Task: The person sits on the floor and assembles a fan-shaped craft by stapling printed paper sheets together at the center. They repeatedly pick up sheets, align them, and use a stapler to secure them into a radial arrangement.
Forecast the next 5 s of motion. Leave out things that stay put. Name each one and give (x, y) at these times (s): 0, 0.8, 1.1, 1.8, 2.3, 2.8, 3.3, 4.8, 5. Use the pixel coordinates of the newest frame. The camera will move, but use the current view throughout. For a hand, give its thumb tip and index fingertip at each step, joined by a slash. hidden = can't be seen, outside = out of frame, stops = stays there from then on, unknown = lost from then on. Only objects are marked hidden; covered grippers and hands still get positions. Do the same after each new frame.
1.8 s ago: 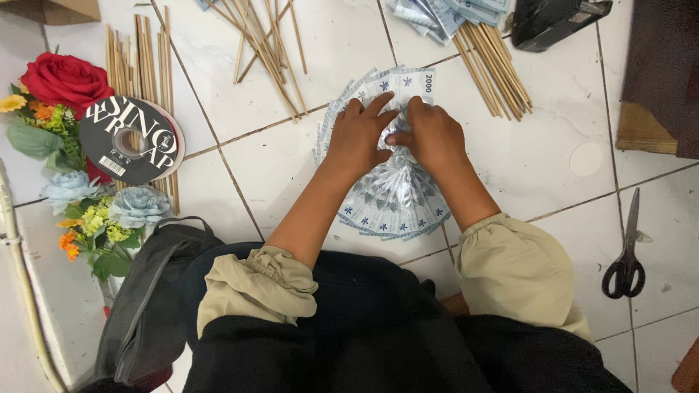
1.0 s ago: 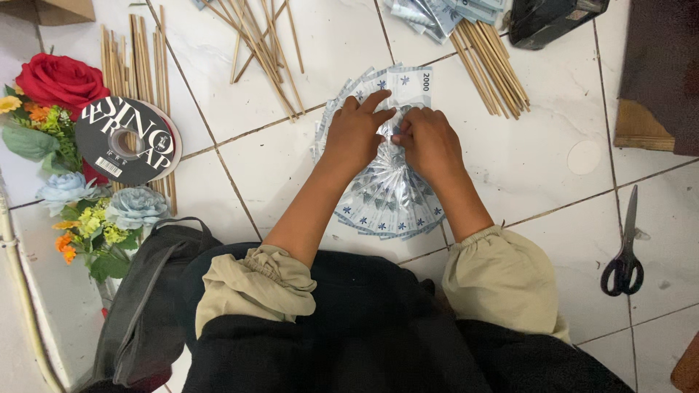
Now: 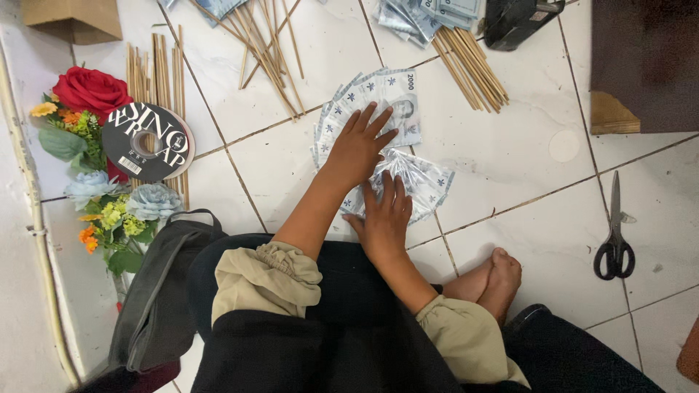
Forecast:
plastic-wrapped 2000 banknote: hidden hidden hidden hidden hidden hidden outside (424, 41) (396, 99)
left hand: (379, 158)/(395, 133) (379, 156)/(380, 126) (380, 155)/(379, 125) (398, 226)/(378, 194) (398, 214)/(372, 178) (375, 175)/(356, 143) (379, 160)/(369, 120) (377, 154)/(369, 117) (378, 149)/(371, 114)
right hand: (349, 216)/(365, 184) (394, 217)/(385, 184) (390, 199)/(386, 179) (398, 148)/(390, 133) (361, 142)/(354, 124) (361, 142)/(352, 119) outside (444, 84)/(454, 60) (411, 125)/(415, 117)

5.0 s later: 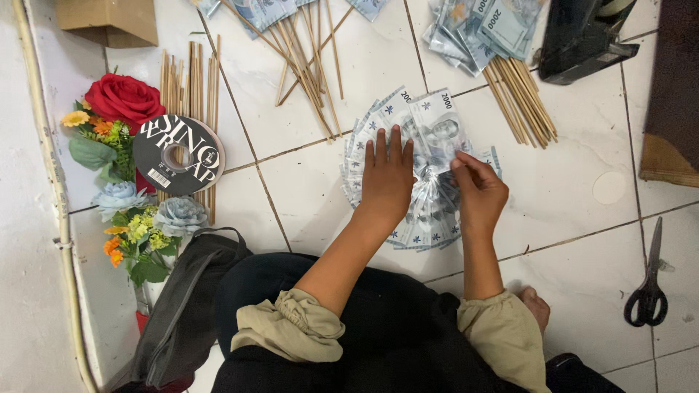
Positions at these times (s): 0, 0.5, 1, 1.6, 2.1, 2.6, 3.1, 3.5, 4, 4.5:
plastic-wrapped 2000 banknote: (440, 133) (426, 128) stops
left hand: (413, 179)/(408, 142) (411, 169)/(412, 139) (406, 172)/(412, 143) (404, 170)/(417, 146) (410, 168)/(416, 145) (412, 168)/(416, 145) (412, 166)/(415, 144) (401, 171)/(415, 137) (399, 175)/(414, 142) (413, 167)/(413, 142)
right hand: (454, 162)/(459, 154) (437, 161)/(450, 142) (434, 157)/(445, 139) stops

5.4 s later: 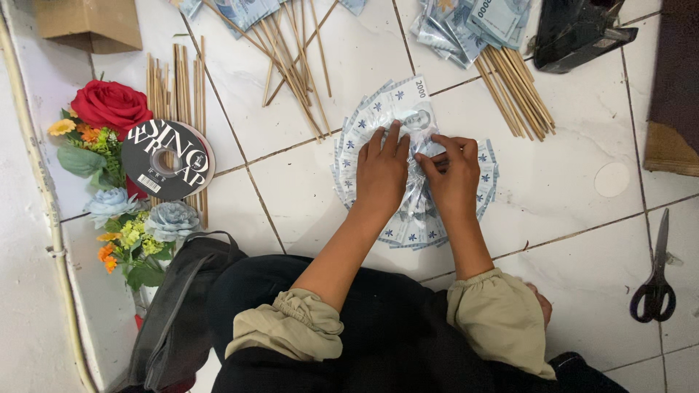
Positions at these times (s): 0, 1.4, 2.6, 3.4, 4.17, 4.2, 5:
plastic-wrapped 2000 banknote: (414, 119) (414, 119) (414, 120) (409, 105) stops
left hand: (403, 164)/(405, 138) (403, 161)/(403, 130) (404, 164)/(388, 109) (407, 165)/(369, 106) stops
right hand: (418, 154)/(435, 136) (610, 54)/(631, 42) (602, 55)/(599, 68) (401, 153)/(396, 155) (394, 153)/(394, 143) (394, 153)/(394, 143) (398, 151)/(410, 127)

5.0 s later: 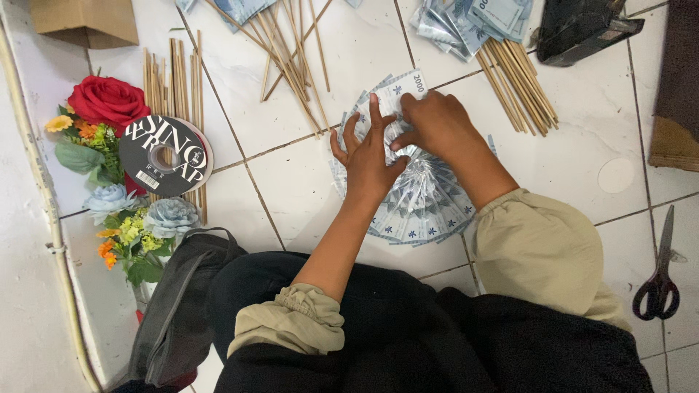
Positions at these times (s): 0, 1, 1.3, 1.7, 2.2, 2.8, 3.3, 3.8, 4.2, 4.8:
plastic-wrapped 2000 banknote: (403, 96) (411, 111) (411, 111) (411, 111) hidden hidden hidden hidden hidden hidden
plastic-wrapped 2000 banknote: (499, 13) (500, 10) (463, 79) (447, 111) (430, 110) (425, 111) stops
left hand: (406, 161)/(369, 99) (402, 160)/(405, 126) (402, 159)/(401, 122) (403, 158)/(400, 111) (407, 153)/(409, 120) stops
right hand: (397, 145)/(410, 120) (501, 23)/(525, 14) (491, 85)/(490, 76) (456, 115)/(465, 88) (434, 109)/(430, 80) (414, 134)/(421, 106) (412, 145)/(416, 119) (410, 150)/(414, 117) (410, 149)/(416, 112) (409, 149)/(416, 112)

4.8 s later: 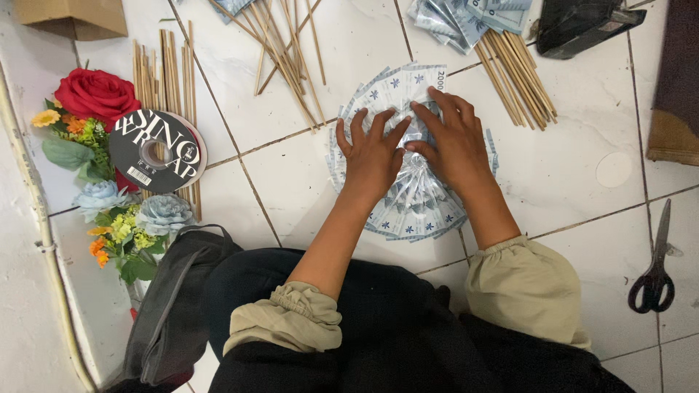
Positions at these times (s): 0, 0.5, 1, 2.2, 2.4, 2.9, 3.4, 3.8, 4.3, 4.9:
right hand: (406, 144)/(414, 107) (408, 145)/(416, 106) outside (617, 37)/(666, 36) (597, 79)/(648, 50) (411, 148)/(417, 120) (408, 144)/(411, 119) (409, 139)/(409, 117) (406, 137)/(415, 109) (409, 139)/(438, 131)

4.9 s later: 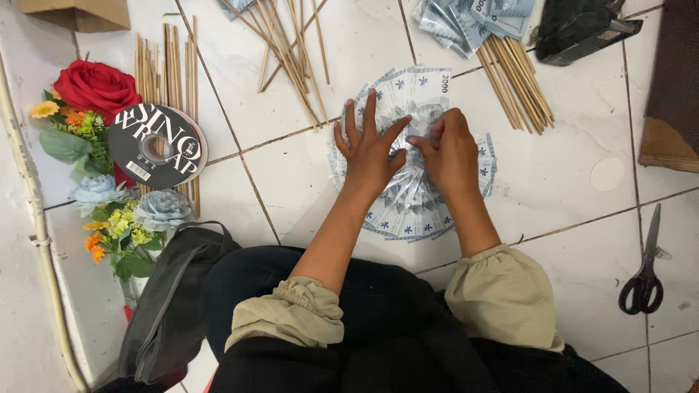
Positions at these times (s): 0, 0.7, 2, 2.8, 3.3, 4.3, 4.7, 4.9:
plastic-wrapped 2000 banknote: (501, 13) (506, 7) (442, 110) stops
right hand: (409, 140)/(437, 132) (506, 24)/(514, 10) (419, 150)/(426, 127) (419, 152)/(422, 126) (418, 152)/(426, 118) stops

